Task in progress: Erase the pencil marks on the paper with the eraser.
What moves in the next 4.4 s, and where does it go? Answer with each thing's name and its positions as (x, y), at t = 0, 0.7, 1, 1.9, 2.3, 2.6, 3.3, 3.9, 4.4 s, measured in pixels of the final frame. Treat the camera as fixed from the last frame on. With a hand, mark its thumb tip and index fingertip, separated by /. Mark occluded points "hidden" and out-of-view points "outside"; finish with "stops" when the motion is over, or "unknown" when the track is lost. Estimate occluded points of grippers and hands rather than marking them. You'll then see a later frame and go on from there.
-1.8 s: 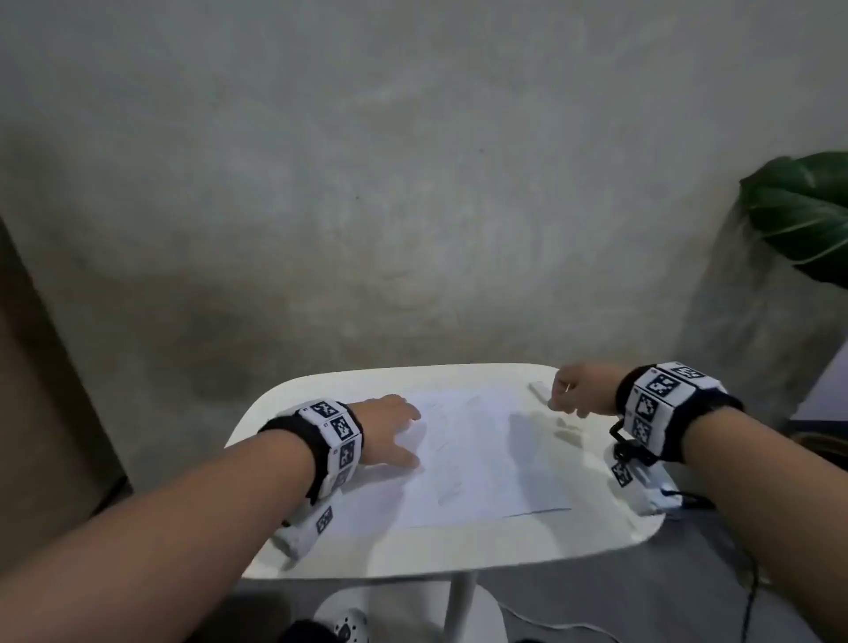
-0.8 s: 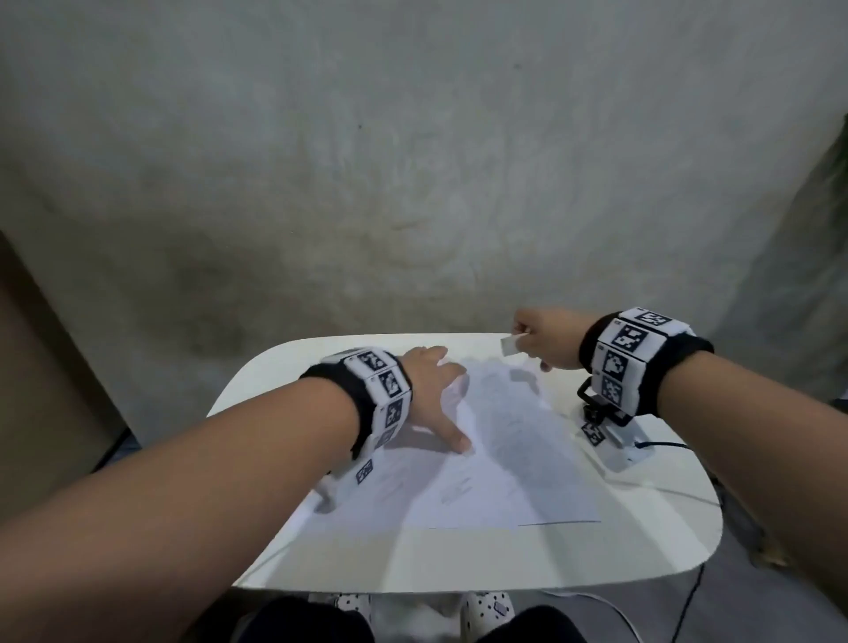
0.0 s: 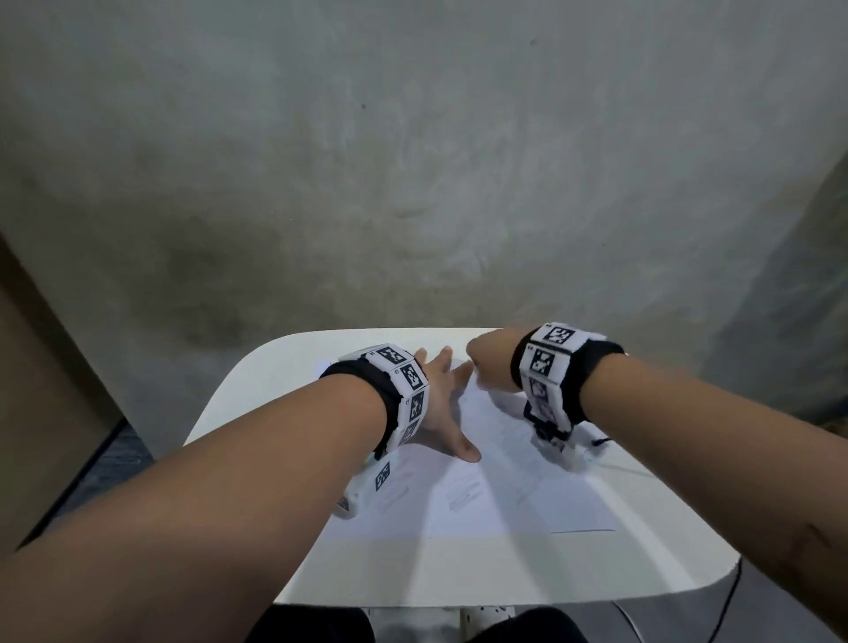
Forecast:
right hand: (499, 377)/(505, 373) (498, 368)/(499, 358) (501, 383)/(505, 367) (509, 388)/(518, 379) (509, 391)/(516, 378) (500, 391)/(500, 381) (508, 393)/(497, 389) (509, 391)/(499, 381) (520, 406)/(519, 398)

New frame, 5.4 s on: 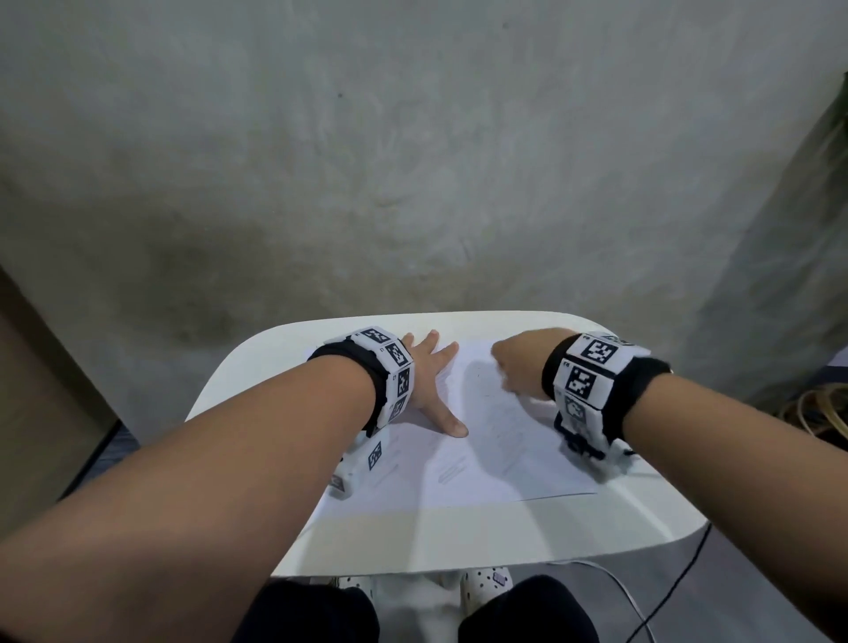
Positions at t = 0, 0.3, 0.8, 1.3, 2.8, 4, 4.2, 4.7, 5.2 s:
left hand: (461, 435)/(453, 339) (460, 436)/(452, 341) (460, 437)/(452, 341) (460, 437)/(454, 339) (476, 469)/(480, 358) stops
right hand: (503, 384)/(503, 376) (515, 388)/(505, 379) (513, 392)/(508, 378) (523, 392)/(517, 386) (521, 410)/(511, 390) (505, 434)/(493, 437) (509, 447)/(490, 445) (525, 456)/(494, 438) (530, 465)/(502, 444)

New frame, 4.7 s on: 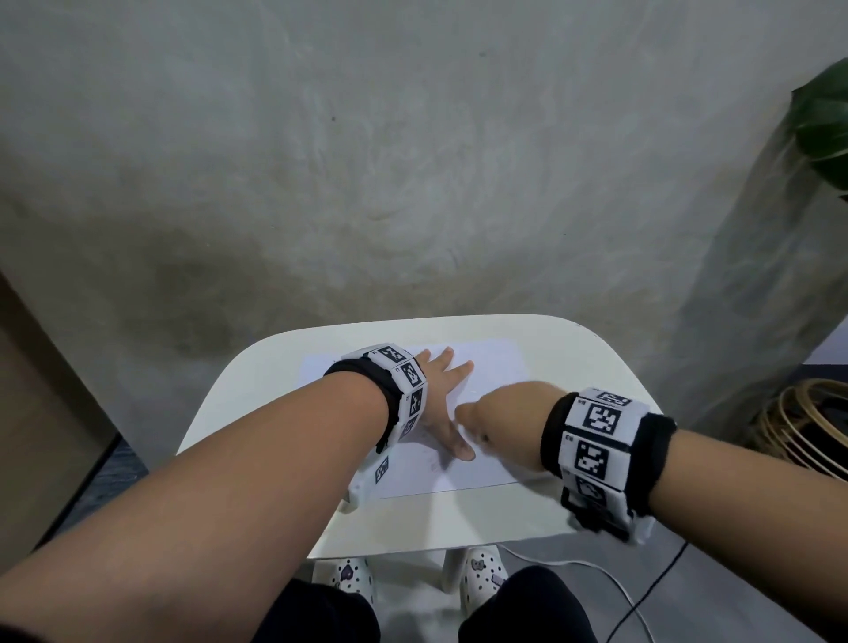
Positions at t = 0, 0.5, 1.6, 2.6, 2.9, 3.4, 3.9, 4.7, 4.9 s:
small white eraser: hidden hidden hidden (498, 362) (515, 372) hidden hidden hidden hidden
white paper sheet with pencil marks: (432, 418) (432, 418) (432, 418) (459, 417) (459, 423) (468, 418) stops
left hand: (466, 458)/(468, 357) (466, 459)/(470, 359) (465, 458)/(469, 358) (499, 448)/(484, 350) (440, 439)/(434, 348) (453, 440)/(444, 348) stops
right hand: (511, 445)/(482, 429) (515, 453)/(490, 435) (519, 455)/(502, 442) (493, 376)/(502, 381) (513, 380)/(521, 391) (469, 352)/(470, 349) (462, 356)/(466, 353) (476, 364)/(474, 349) (476, 363)/(475, 351)

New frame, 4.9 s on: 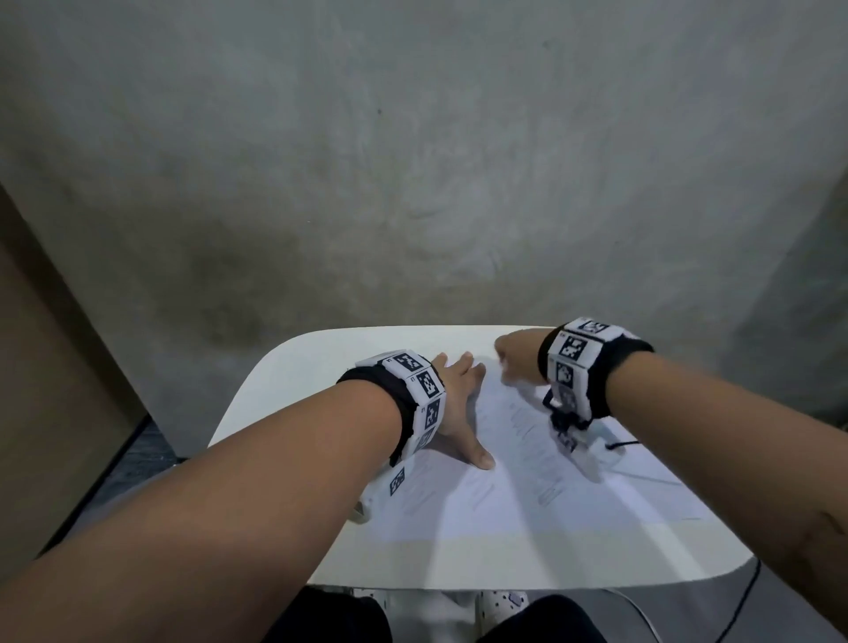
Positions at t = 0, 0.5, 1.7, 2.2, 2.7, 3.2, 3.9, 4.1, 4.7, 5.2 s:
right hand: (515, 379)/(514, 365) (516, 377)/(512, 367) (510, 383)/(507, 374) (517, 381)/(517, 374) (508, 383)/(508, 369) (512, 389)/(505, 382) (523, 397)/(505, 376) (531, 384)/(532, 372) (525, 403)/(509, 383) (530, 398)/(519, 388)

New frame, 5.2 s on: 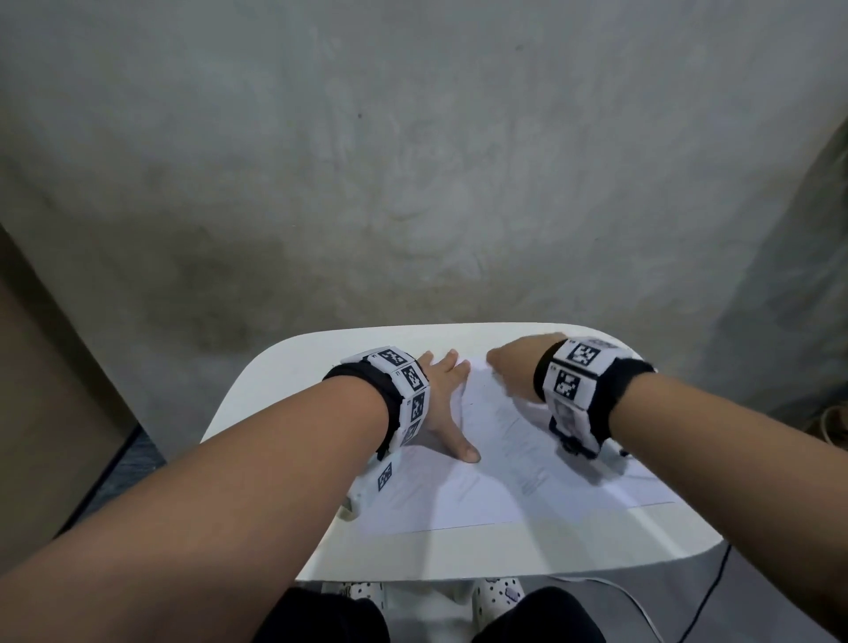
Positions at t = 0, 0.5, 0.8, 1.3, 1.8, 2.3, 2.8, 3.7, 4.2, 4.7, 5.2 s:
right hand: (514, 392)/(504, 383) (517, 392)/(508, 379) (515, 398)/(501, 388) (516, 392)/(507, 381) (519, 396)/(514, 385) (526, 393)/(520, 388) (515, 398)/(512, 395) (520, 406)/(511, 396) (523, 405)/(513, 399) (522, 409)/(516, 402) (516, 441)/(506, 433)

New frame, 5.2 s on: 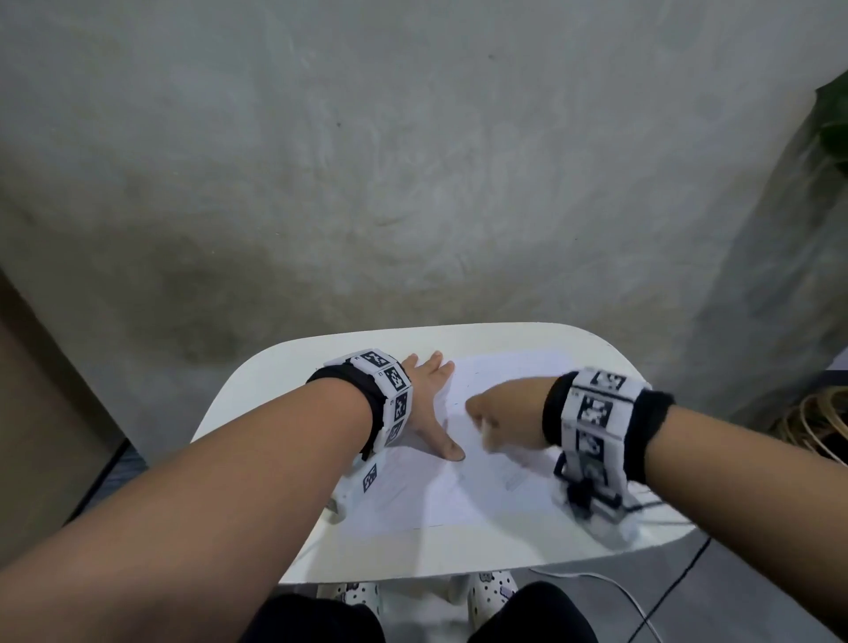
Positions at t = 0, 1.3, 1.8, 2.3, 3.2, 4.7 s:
left hand: (458, 458)/(450, 359) (458, 458)/(448, 359) (459, 458)/(448, 359) (457, 449)/(442, 367) (472, 477)/(476, 372) (474, 478)/(476, 373)
right hand: (499, 439)/(489, 431) (512, 432)/(501, 425) (518, 421)/(506, 412) (524, 370)/(525, 381) (478, 429)/(474, 417) (492, 410)/(496, 394)

